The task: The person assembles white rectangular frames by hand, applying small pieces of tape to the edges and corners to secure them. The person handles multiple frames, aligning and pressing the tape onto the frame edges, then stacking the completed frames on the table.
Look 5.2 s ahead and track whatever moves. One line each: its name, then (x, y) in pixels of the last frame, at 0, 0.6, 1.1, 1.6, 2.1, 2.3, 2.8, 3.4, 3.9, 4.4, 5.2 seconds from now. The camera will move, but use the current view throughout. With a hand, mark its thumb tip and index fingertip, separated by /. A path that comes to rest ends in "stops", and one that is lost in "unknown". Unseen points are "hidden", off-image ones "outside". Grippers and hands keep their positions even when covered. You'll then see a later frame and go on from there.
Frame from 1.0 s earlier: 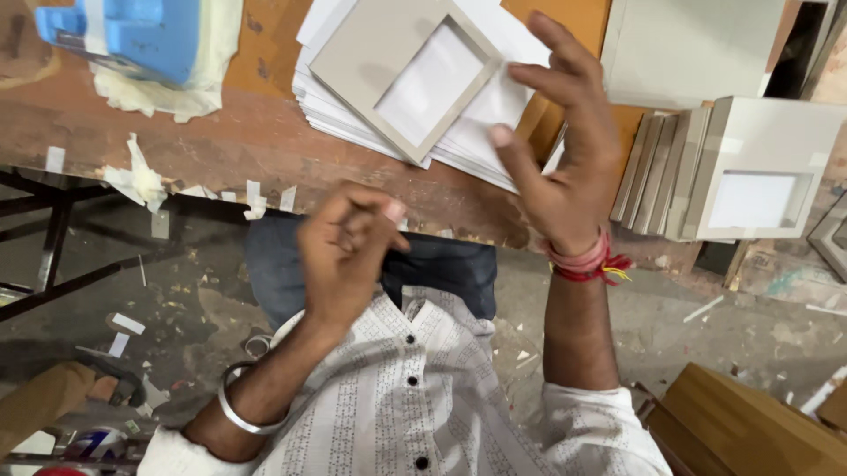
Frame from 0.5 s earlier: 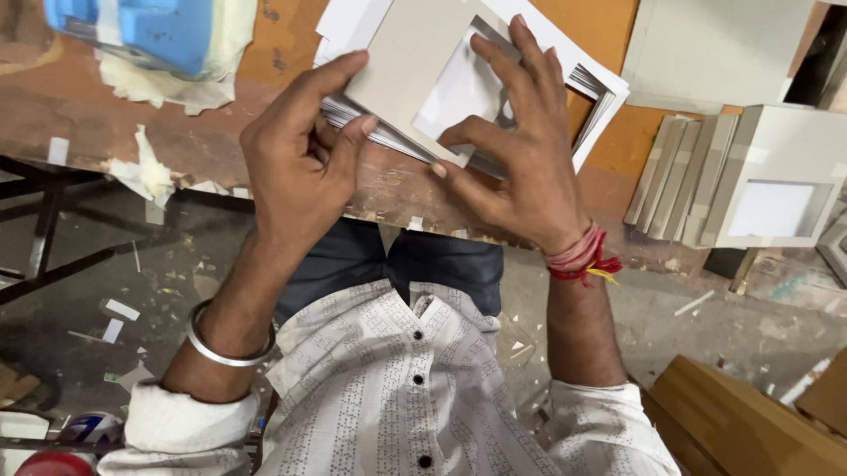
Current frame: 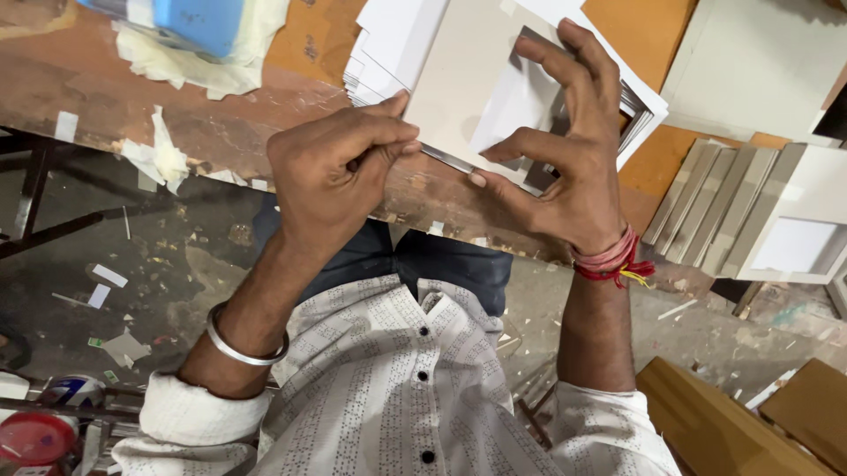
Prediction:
grey cardboard frame with window: (492, 90) (497, 91) (510, 93) (501, 92) (500, 93) (490, 91) (496, 91) (505, 94) (568, 143) (543, 175) (569, 186)
short piece of masking tape: hidden hidden hidden hidden hidden hidden (452, 155) (452, 168) (526, 219) (499, 268) (489, 260)
long strip of masking tape: hidden hidden hidden hidden hidden outside (384, 102) (394, 80) (430, 243) (430, 247) (430, 337)
left hand: (409, 132)/(408, 117) (401, 132)/(402, 126) outside (64, 15)/(95, 58) (82, 24)/outside (113, 75)/outside (442, 159)/(385, 112) (447, 151)/(397, 91) (501, 225)/(440, 215) (503, 266)/(430, 250) (499, 292)/(470, 286)
right hand: (476, 179)/(493, 157) (482, 182)/(490, 158) (492, 181)/(502, 163) (489, 180)/(501, 164) (489, 179)/(500, 163) (487, 179)/(501, 163) (492, 179)/(500, 161) (498, 182)/(511, 164) (550, 246)/(559, 228) (507, 300)/(507, 264) (454, 265)/(475, 215)

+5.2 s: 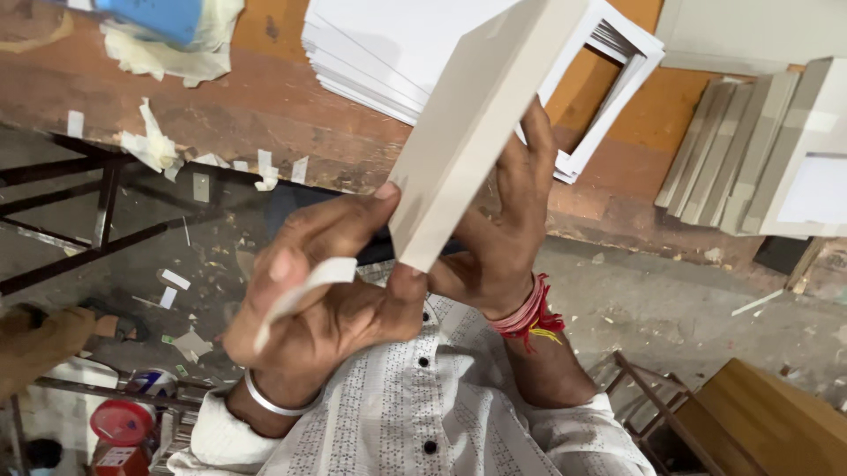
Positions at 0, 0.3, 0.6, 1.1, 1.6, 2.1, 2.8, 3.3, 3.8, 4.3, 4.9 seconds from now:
grey cardboard frame with window: (479, 126) (479, 150) (387, 111) (399, 107) (407, 115) (459, 52) (467, 60) (457, 61) (449, 63) (468, 128) (463, 170)
short piece of masking tape: (410, 219) (418, 238) hidden hidden hidden hidden (420, 10) (412, 12) (409, 8) hidden hidden
long strip of masking tape: (299, 290) (328, 303) (198, 168) (225, 60) (297, 148) (263, 44) (429, 153) hidden hidden hidden hidden
left hand: (418, 252)/(298, 221) (416, 261)/(307, 243) (333, 186)/(197, 155) (310, 126)/(224, 63) (350, 183)/(282, 136) (375, 129)/(258, 75) (427, 158)/(426, 168) (436, 134)/(435, 161) (420, 150)/(418, 162) (441, 205)/(447, 182) (412, 263)/(401, 233)
right hand: (393, 232)/(417, 179) (384, 223)/(416, 178) (388, 228)/(416, 191) (484, 200)/(499, 170) (410, 203)/(439, 98) (447, 154)/(478, 23) (442, 153)/(471, 36) (439, 146)/(460, 50) (442, 147)/(453, 45) (452, 226)/(472, 119) (428, 225)/(506, 145)

